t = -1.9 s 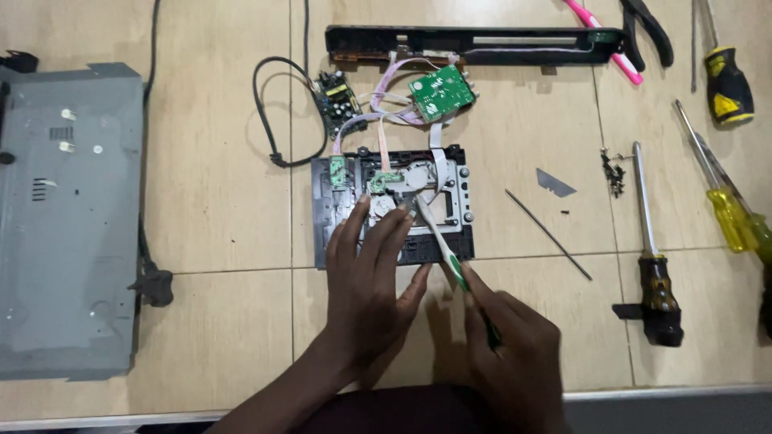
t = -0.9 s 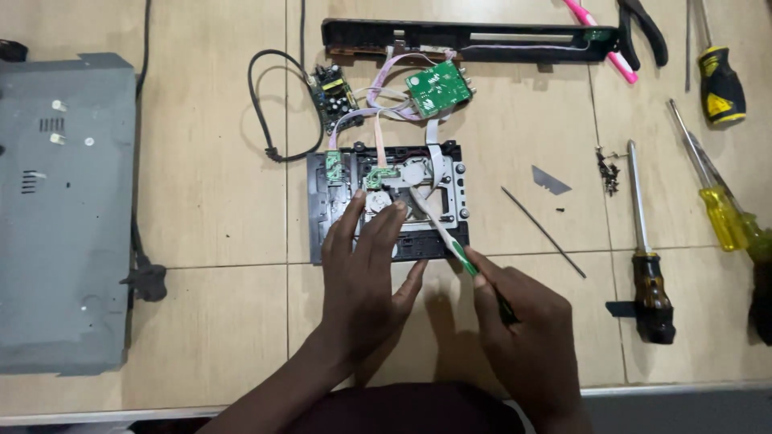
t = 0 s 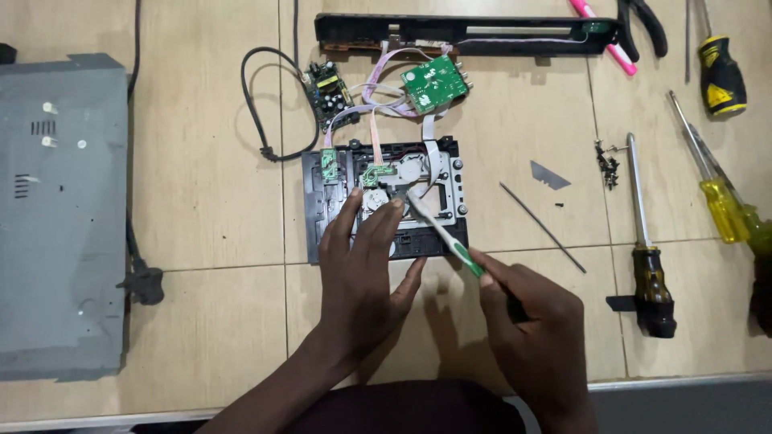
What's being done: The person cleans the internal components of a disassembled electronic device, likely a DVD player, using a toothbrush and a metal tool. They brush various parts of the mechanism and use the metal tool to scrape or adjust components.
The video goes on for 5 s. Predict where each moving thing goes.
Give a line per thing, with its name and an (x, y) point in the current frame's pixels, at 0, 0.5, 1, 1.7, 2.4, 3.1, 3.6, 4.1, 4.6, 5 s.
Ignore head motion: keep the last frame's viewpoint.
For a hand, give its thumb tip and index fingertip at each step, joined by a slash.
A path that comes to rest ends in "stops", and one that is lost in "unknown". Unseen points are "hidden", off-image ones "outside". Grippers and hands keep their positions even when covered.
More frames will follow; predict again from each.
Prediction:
green and white toothbrush: (466, 257) (468, 254) (444, 255) (445, 257) (449, 255) (444, 254) stops
right hand: (488, 277)/(467, 248) (486, 278)/(473, 245) (451, 285)/(449, 246) (455, 284)/(449, 250) (462, 276)/(450, 241) (457, 278)/(449, 243) (449, 283)/(441, 250) stops

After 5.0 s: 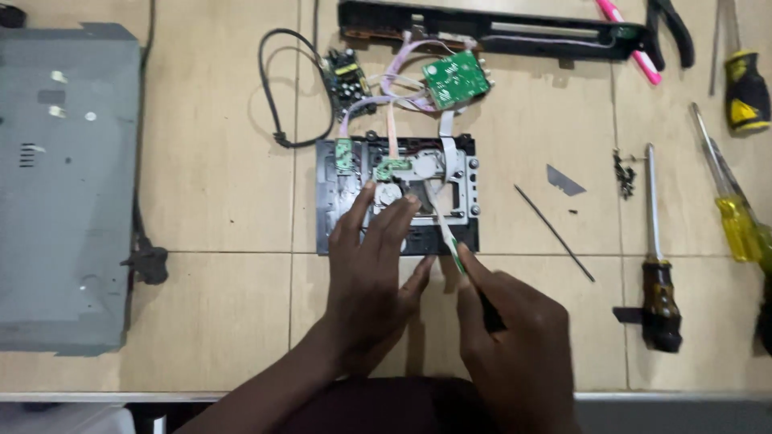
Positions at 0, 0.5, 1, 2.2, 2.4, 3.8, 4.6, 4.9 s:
green and white toothbrush: (457, 257) (465, 257) (474, 275) (494, 269) (521, 228) (502, 149) (501, 146) (509, 145)
right hand: (465, 281)/(456, 244) (479, 277)/(464, 242) (493, 295)/(476, 265) (513, 289)/(496, 256) (549, 263)/(552, 242) (527, 116)/(516, 129) (523, 115)/(513, 126) (527, 116)/(520, 128)

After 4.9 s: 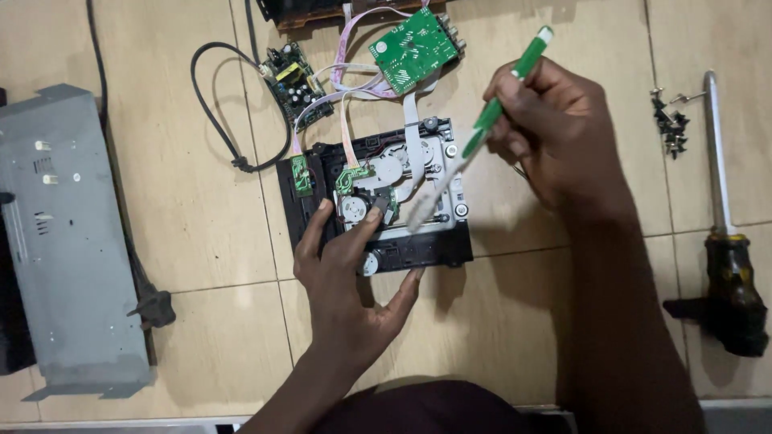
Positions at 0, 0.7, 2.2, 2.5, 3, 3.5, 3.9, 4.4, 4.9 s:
green and white toothbrush: (480, 130) (474, 140) (460, 143) (454, 154) (464, 152) (491, 226) (450, 272) (410, 301) (419, 314)
left hand: (416, 266)/(376, 219) (416, 264)/(374, 219) (408, 276)/(365, 226) stops
right hand: (498, 87)/(492, 104) (490, 103)/(483, 120) (480, 105)/(473, 119) (473, 114)/(472, 127) (485, 110)/(482, 121) (530, 236)/(534, 218) (476, 299)/(482, 293) (421, 333)/(420, 311) (437, 341)/(433, 328)

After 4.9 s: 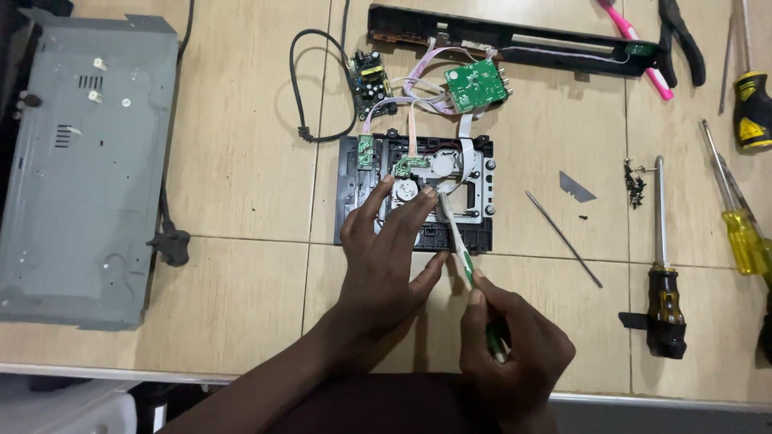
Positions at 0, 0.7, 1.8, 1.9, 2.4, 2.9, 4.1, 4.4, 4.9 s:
green and white toothbrush: (469, 271) (471, 256) (473, 264) (475, 255) (487, 266) (463, 256) (511, 289) (561, 253) (540, 244)
left hand: (444, 250)/(433, 199) (443, 252)/(434, 199) (444, 253)/(433, 198) (445, 254)/(436, 200) (445, 254)/(433, 196) (445, 255)/(433, 199) (448, 253)/(434, 198) (448, 255)/(422, 202) (404, 219)/(391, 198)
right hand: (483, 293)/(479, 284) (483, 281)/(481, 267) (492, 285)/(485, 271) (490, 281)/(484, 262) (505, 282)/(498, 265) (462, 273)/(470, 253) (545, 308)/(516, 305) (577, 282)/(579, 262) (541, 271)/(543, 255)

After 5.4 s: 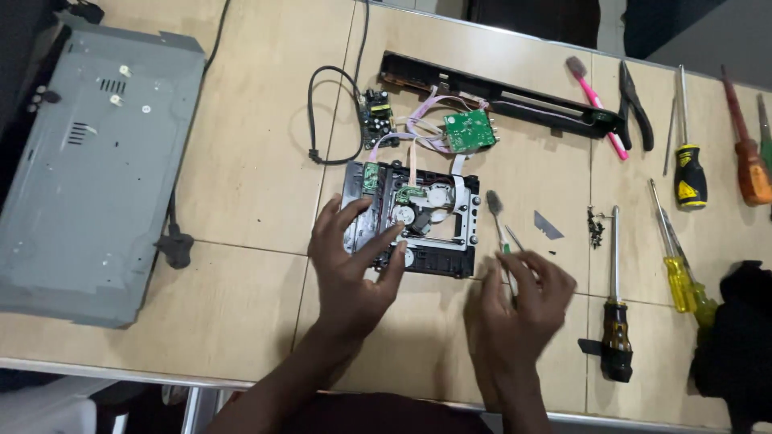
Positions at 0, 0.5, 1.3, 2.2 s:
left hand: (400, 244)/(402, 225) (410, 249)/(405, 216) (423, 249)/(409, 213) (416, 250)/(409, 214)
right hand: (494, 263)/(503, 252) (434, 200)/(436, 185) (441, 200)/(427, 184) (437, 203)/(457, 158)

